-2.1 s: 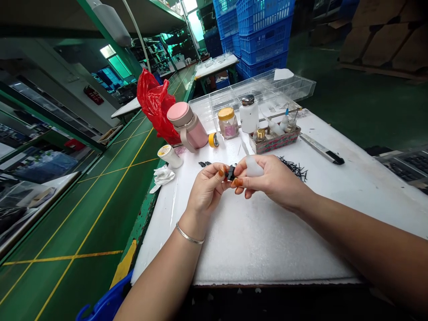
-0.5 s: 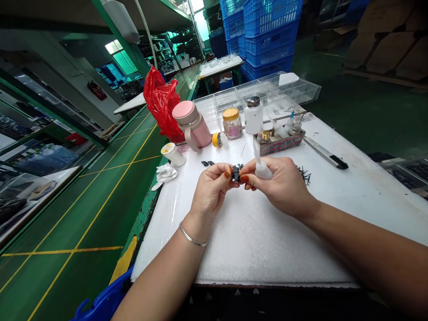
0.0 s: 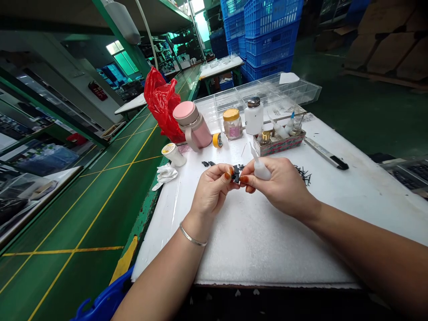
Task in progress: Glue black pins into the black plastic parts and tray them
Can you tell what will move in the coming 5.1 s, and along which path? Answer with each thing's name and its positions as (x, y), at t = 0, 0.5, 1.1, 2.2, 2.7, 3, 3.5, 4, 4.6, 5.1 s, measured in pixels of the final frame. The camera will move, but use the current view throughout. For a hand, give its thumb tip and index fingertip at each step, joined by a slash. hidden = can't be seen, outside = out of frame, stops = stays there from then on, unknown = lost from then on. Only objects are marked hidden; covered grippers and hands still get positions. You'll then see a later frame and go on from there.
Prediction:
small white glue bottle: (261, 169) (262, 171) (266, 165) (265, 178) (265, 181) (264, 181) (264, 181) (266, 182) (263, 196) (261, 203)
left hand: (235, 172)/(235, 173) (237, 175)/(236, 181) (242, 176)/(240, 184) (230, 173)/(226, 177) (230, 174)/(226, 175) (234, 174)/(229, 177) (236, 175)/(229, 177) (235, 177)/(229, 177) (236, 175)/(229, 174) (234, 177)/(229, 178)
right hand: (242, 177)/(243, 179) (243, 174)/(246, 178) (239, 169)/(249, 178) (244, 183)/(244, 187) (244, 183)/(247, 191) (244, 183)/(245, 189) (244, 184)/(246, 188) (246, 183)/(247, 187) (251, 183)/(250, 189) (254, 186)/(251, 198)

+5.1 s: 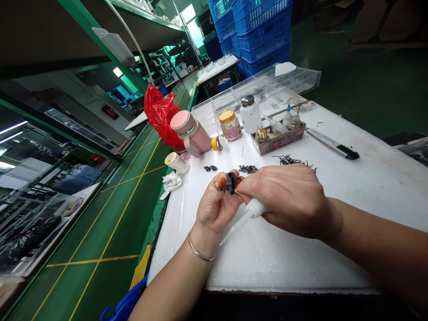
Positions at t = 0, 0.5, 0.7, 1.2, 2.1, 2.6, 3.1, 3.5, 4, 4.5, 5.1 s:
small white glue bottle: (254, 209) (255, 207) (255, 207) (253, 202) (262, 180) (262, 177) (259, 184) (255, 185) (257, 185) (255, 188) (254, 183)
left hand: (226, 183)/(225, 183) (228, 183)/(226, 184) (228, 184)/(225, 185) (233, 182)/(227, 181) (231, 182)/(228, 180) (231, 182)/(231, 180) (234, 181)/(230, 177) (234, 181)/(230, 176) (237, 182)/(231, 176) (238, 185)/(233, 177) (233, 181)/(231, 178)
right hand: (245, 192)/(244, 203) (245, 190)/(245, 203) (245, 190)/(243, 203) (244, 189)/(247, 199) (241, 179)/(241, 181) (240, 180)/(239, 180) (241, 182)/(243, 184) (243, 181)/(244, 184) (243, 183)/(243, 185) (246, 183)/(243, 187) (240, 182)/(238, 184)

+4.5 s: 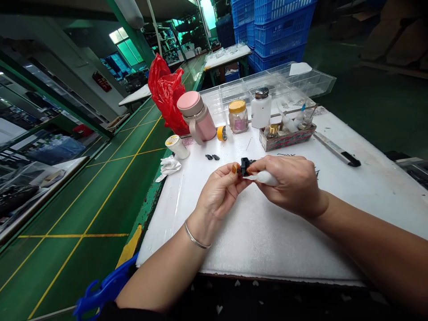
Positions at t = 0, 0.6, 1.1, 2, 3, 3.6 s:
small white glue bottle: (265, 178) (265, 174) (269, 168) (275, 165) (265, 164) (269, 161)
left hand: (246, 174)/(241, 166) (242, 170)/(240, 166) (241, 167)/(240, 165) (251, 175)/(249, 178) (255, 180)/(249, 183) (236, 163)/(235, 169)
right hand: (257, 173)/(252, 176) (250, 171)/(247, 173) (249, 169)/(247, 169) (252, 164)/(261, 168) (242, 171)/(240, 170) (246, 170)/(245, 164)

